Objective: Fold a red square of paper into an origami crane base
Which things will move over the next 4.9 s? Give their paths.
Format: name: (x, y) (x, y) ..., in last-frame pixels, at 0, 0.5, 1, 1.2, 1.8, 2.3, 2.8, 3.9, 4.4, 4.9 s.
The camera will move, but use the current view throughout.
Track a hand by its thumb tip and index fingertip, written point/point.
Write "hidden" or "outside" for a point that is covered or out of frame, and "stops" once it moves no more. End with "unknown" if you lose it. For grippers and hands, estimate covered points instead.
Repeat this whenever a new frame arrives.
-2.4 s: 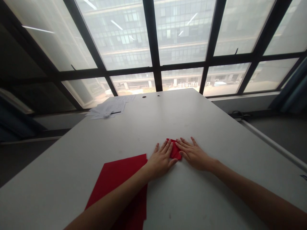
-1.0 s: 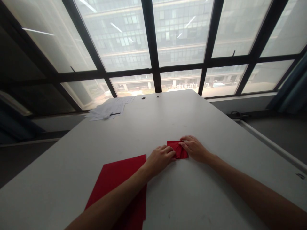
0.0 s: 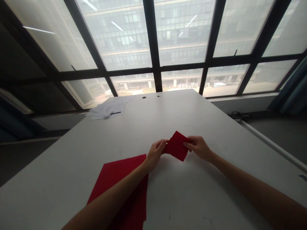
small folded red paper: (177, 146) (176, 151) (176, 150) (175, 151) (176, 155) (177, 158) (176, 157) (178, 162) (172, 146) (170, 147)
left hand: (166, 140)/(173, 143) (171, 145)/(172, 144) (170, 144)/(170, 140) (168, 141)/(170, 141) (173, 147)/(173, 145) (176, 149)/(176, 150) (175, 148)/(176, 151) (177, 156)/(176, 159) (172, 143)/(171, 143) (172, 143)/(172, 142)
right hand: (183, 143)/(181, 143) (181, 146)/(179, 147) (183, 143)/(178, 141) (183, 144)/(178, 142) (184, 146)/(178, 145) (181, 146)/(178, 138) (185, 139)/(179, 135) (177, 149)/(178, 152) (178, 145)/(178, 146) (178, 150)/(172, 144)

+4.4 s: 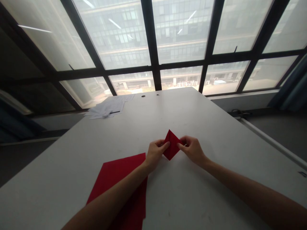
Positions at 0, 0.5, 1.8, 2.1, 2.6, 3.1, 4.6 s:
small folded red paper: (171, 145) (170, 146) (170, 151) (171, 152) (176, 164) (178, 167) (174, 151)
left hand: (171, 142)/(171, 141) (172, 142)/(171, 141) (164, 136)/(169, 137) (166, 138)/(171, 138) (176, 148)/(176, 157) (176, 149)/(176, 158) (167, 139)/(171, 140)
right hand: (177, 144)/(178, 144) (177, 149)/(171, 142) (174, 150)/(176, 156) (177, 142)/(176, 150) (175, 146)/(174, 147) (175, 147)/(175, 148) (174, 150)/(175, 150)

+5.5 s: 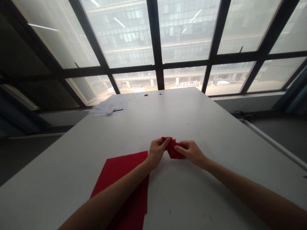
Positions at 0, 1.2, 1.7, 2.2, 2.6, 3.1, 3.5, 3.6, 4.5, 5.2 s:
small folded red paper: (174, 149) (177, 150) (177, 143) (177, 142) (178, 145) (177, 144) (175, 148) (176, 150) (175, 146) (176, 150)
left hand: (170, 138)/(172, 139) (172, 140)/(176, 140) (179, 151)/(168, 130) (173, 141)/(172, 137) (171, 142)/(170, 142) (170, 140)/(168, 141) (168, 139)/(165, 137) (170, 140)/(166, 137) (168, 151)/(177, 146) (172, 150)/(171, 139)
right hand: (175, 147)/(175, 150) (176, 149)/(177, 152) (180, 139)/(177, 145) (181, 140)/(182, 132) (183, 140)/(180, 137) (182, 142)/(179, 137) (178, 146)/(178, 134) (180, 144)/(179, 134) (183, 147)/(180, 148) (182, 147)/(178, 146)

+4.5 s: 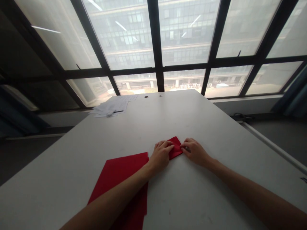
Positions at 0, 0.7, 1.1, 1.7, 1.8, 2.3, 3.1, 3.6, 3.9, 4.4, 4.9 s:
small folded red paper: (175, 148) (176, 151) (175, 151) (176, 149) (176, 149) (175, 149) (173, 147) (171, 148) (175, 152) stops
left hand: (168, 152)/(177, 147) (172, 152)/(171, 140) (172, 151)/(173, 140) (178, 158)/(178, 153) (177, 156)/(177, 153) (168, 144)/(169, 146) (172, 149)/(177, 143) (167, 140)/(168, 145) (171, 144)/(174, 147) (171, 144)/(174, 143) (170, 143)/(173, 146)
right hand: (183, 148)/(180, 149) (182, 149)/(178, 148) (182, 150)/(178, 148) (183, 146)/(178, 142) (183, 146)/(179, 142) (183, 145)/(181, 146) (177, 156)/(176, 160) (178, 154)/(173, 154) (182, 147)/(178, 143) (182, 147)/(178, 147) (181, 148)/(178, 147)

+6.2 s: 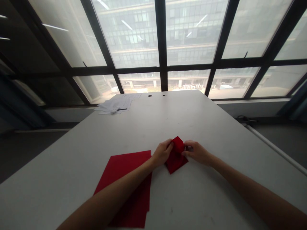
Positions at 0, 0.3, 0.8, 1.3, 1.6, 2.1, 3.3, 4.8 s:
small folded red paper: (177, 155) (177, 154) (178, 149) (179, 149) (181, 144) stops
left hand: (174, 142)/(176, 147) (171, 143)/(174, 134) (172, 141)/(175, 141) (178, 148)/(173, 136) (180, 152)/(179, 150) (173, 149)/(178, 151) (169, 146)/(173, 148) (173, 146)/(174, 146)
right hand: (183, 153)/(180, 151) (181, 150)/(182, 152) (183, 142)/(185, 148) (189, 144)/(186, 141) (189, 141)/(189, 146) (192, 140)/(190, 131) (185, 150)/(182, 152) (190, 138)/(191, 140)

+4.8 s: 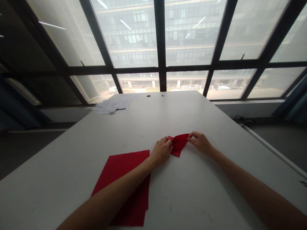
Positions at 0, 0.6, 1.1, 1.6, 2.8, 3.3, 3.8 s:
left hand: (172, 146)/(173, 146) (173, 146)/(178, 141) (176, 150)/(183, 143) (175, 149)/(181, 145) (176, 151)/(180, 148) (176, 150)/(181, 149) (174, 152)/(183, 149)
right hand: (188, 138)/(190, 140) (190, 139)/(184, 134) (186, 142)/(186, 145) (186, 146)/(180, 137) (190, 141)/(188, 139) (188, 145)/(187, 144) (188, 142)/(187, 141)

